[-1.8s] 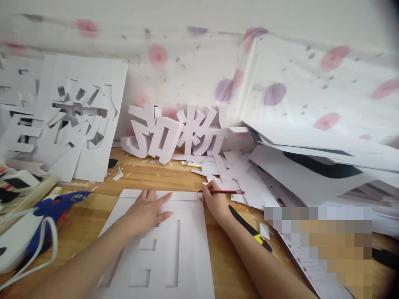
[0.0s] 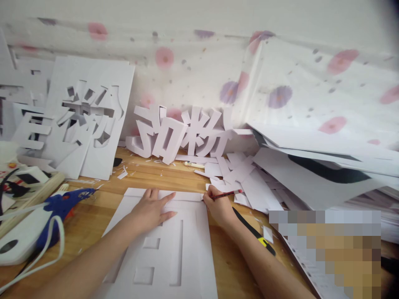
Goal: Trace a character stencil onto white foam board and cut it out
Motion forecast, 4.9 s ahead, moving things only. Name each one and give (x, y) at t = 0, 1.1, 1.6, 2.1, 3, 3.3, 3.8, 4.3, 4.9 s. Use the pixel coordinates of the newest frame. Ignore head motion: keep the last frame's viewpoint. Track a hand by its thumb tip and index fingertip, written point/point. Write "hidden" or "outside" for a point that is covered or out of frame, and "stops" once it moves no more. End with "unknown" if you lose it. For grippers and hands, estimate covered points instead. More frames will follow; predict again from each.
red and black pencil: (223, 195) (209, 218) (211, 217) (213, 215) (193, 193) (191, 193) (200, 190) (214, 191) (218, 192)
left hand: (175, 211)/(173, 193) (176, 210)/(173, 192) (177, 212)/(174, 193) (184, 213)/(175, 194) stops
right hand: (206, 196)/(210, 199) (189, 199)/(189, 204) (187, 200)/(187, 207) (184, 202)/(185, 209) (177, 193)/(184, 198) (174, 193)/(181, 197) (184, 195)/(192, 199) (199, 194)/(206, 199) (202, 195)/(208, 201)

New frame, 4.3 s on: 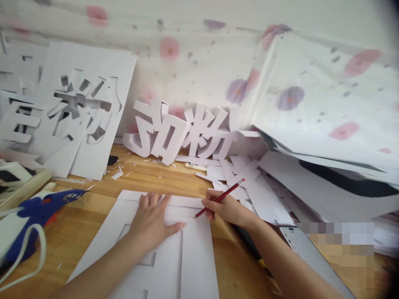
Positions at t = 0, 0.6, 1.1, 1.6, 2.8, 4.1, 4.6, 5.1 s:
red and black pencil: (219, 199) (223, 200) (226, 208) (229, 234) (239, 269) (211, 297) (213, 298) (219, 295)
left hand: (184, 221)/(169, 195) (183, 221)/(170, 195) (184, 221)/(170, 195) (185, 221)/(170, 194) (184, 221)/(169, 194) (183, 220)/(178, 198) (190, 296)/(195, 230) outside/(192, 231)
right hand: (202, 201)/(210, 207) (206, 203)/(213, 210) (207, 208)/(214, 215) (208, 219)/(217, 228) (212, 241)/(223, 256) (194, 266)/(191, 269) (197, 262)/(191, 266) (201, 259)/(194, 256)

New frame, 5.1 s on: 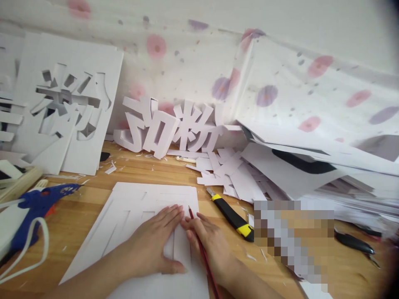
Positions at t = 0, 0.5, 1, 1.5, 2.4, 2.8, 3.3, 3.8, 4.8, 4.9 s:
red and black pencil: (203, 252) (221, 216) (221, 229) (240, 282) outside outside outside outside outside outside
right hand: (190, 230)/(184, 229) (208, 201)/(201, 213) (201, 210)/(201, 226) (207, 244)/(210, 270) (223, 298)/outside outside unknown

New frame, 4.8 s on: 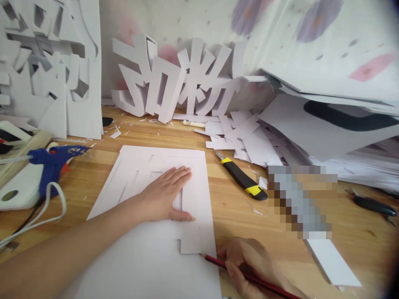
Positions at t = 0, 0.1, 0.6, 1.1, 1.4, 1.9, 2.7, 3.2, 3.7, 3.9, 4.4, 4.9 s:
red and black pencil: (251, 277) (252, 277) (259, 277) (256, 277) (257, 276) (256, 277) (231, 260) (192, 214) (236, 286) (215, 287) (209, 285) (237, 253)
right hand: (229, 260)/(239, 274) (231, 262)/(242, 276) (233, 259)/(243, 276) (232, 259)/(243, 275) (231, 257)/(242, 274) (232, 258)/(243, 275) (203, 253)/(202, 251) (173, 233)/(174, 242) (202, 275)/(193, 276) (205, 278)/(199, 285) (197, 269)/(193, 285) (190, 248)/(198, 258)

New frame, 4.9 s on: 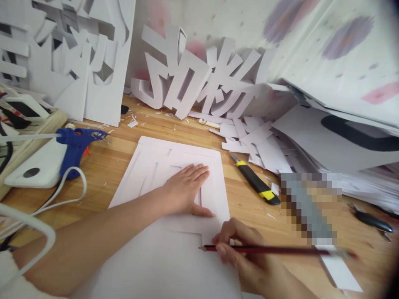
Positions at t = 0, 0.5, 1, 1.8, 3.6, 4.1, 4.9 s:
red and black pencil: (271, 250) (213, 206) (206, 209) (202, 217) hidden (229, 186) (166, 256)
left hand: (214, 218)/(209, 173) (202, 204)/(208, 173) (201, 204)/(208, 173) (202, 201)/(208, 173) (209, 217)/(210, 168) (197, 221)/(199, 174) (191, 217)/(198, 176)
right hand: (221, 242)/(226, 252) (192, 220)/(206, 232) (190, 223)/(202, 231) (188, 223)/(198, 233) unknown

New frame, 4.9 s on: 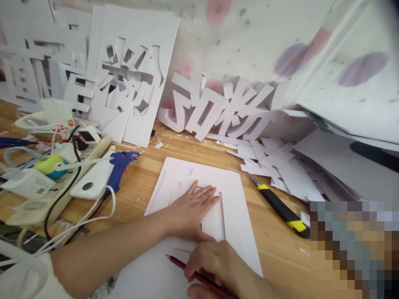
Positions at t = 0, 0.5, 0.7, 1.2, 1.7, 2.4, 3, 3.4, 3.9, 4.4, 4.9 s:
red and black pencil: (201, 278) (189, 275) (189, 274) (203, 277) (236, 287) outside (280, 266) (246, 270) (282, 209) (259, 205) (253, 207)
left hand: (217, 241)/(221, 198) (216, 239)/(221, 198) (215, 237)/(221, 198) (215, 238)/(220, 199) (221, 244)/(221, 200) (223, 250)/(220, 198) (224, 250)/(220, 199) (220, 247)/(220, 200) (223, 249)/(222, 197) (218, 248)/(218, 186) (214, 245)/(217, 186)
right hand: (192, 291)/(186, 285) (185, 280)/(171, 282) (184, 277)/(169, 279) (196, 273)/(181, 277) (236, 288)/(219, 297) (263, 298)/outside (246, 263)/(253, 278) (230, 266)/(238, 283) (251, 203)/(252, 213) (233, 192)/(234, 197) (231, 195)/(231, 199)

